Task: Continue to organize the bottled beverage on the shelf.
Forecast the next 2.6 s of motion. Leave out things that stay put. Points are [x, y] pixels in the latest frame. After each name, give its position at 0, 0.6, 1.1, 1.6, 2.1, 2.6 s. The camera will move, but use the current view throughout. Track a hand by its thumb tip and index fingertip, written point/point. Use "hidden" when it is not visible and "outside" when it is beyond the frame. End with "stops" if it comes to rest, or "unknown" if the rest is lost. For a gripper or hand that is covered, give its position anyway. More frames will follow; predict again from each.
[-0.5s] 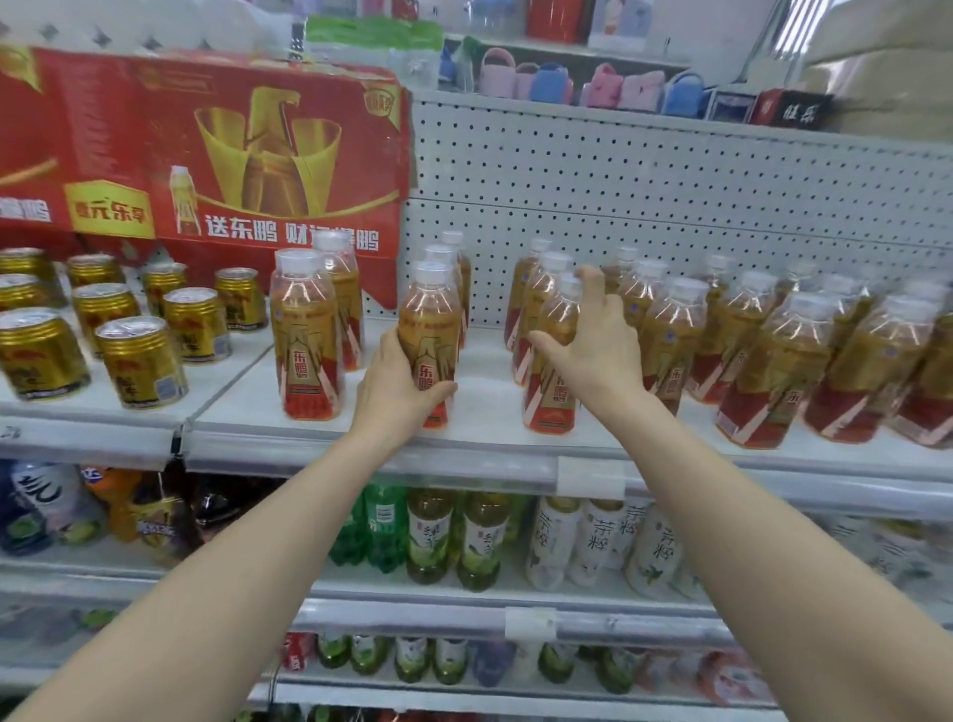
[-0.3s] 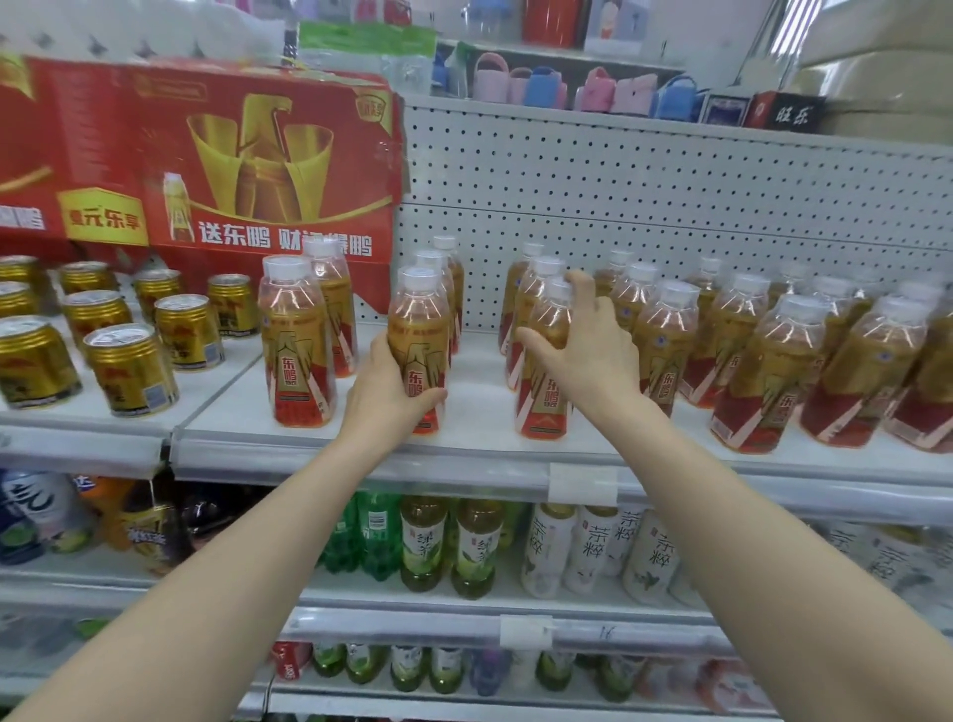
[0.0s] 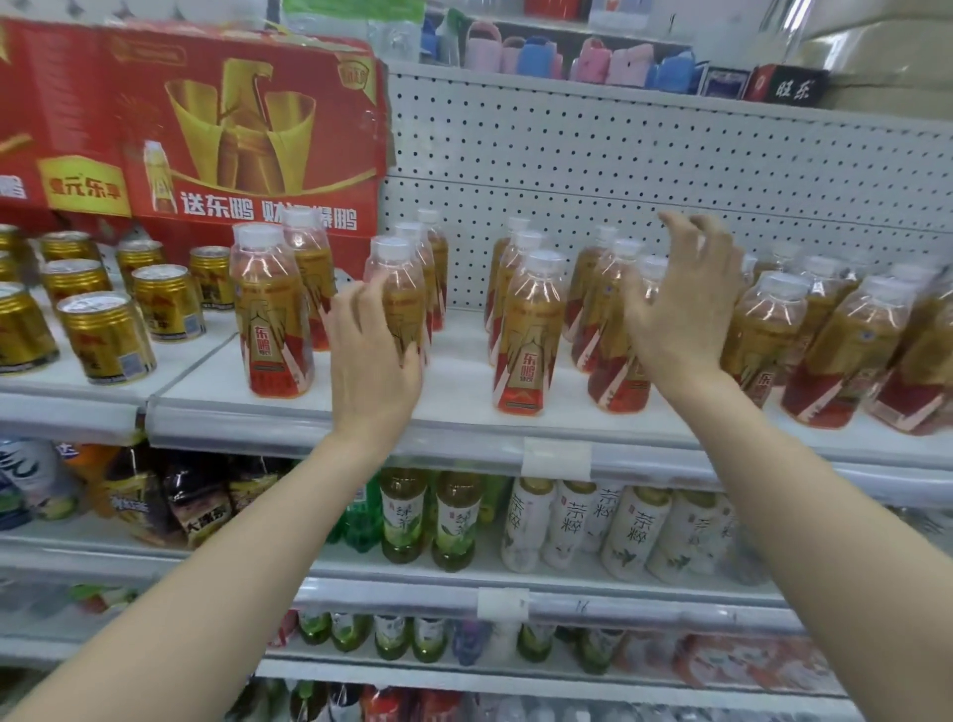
amber drink bottle with red and gold label: [628, 338] [644, 341] [648, 343] [662, 344] stops
left hand: [407, 344]/[376, 273] [554, 373]/[512, 322] [552, 375]/[506, 306] [663, 352]/[637, 275] [677, 368]/[626, 293] [671, 370]/[626, 296]
right hand: [632, 262]/[665, 220] [626, 316]/[698, 247] [627, 316]/[692, 256] [759, 297]/[835, 236] [742, 321]/[792, 274] [753, 320]/[794, 269]

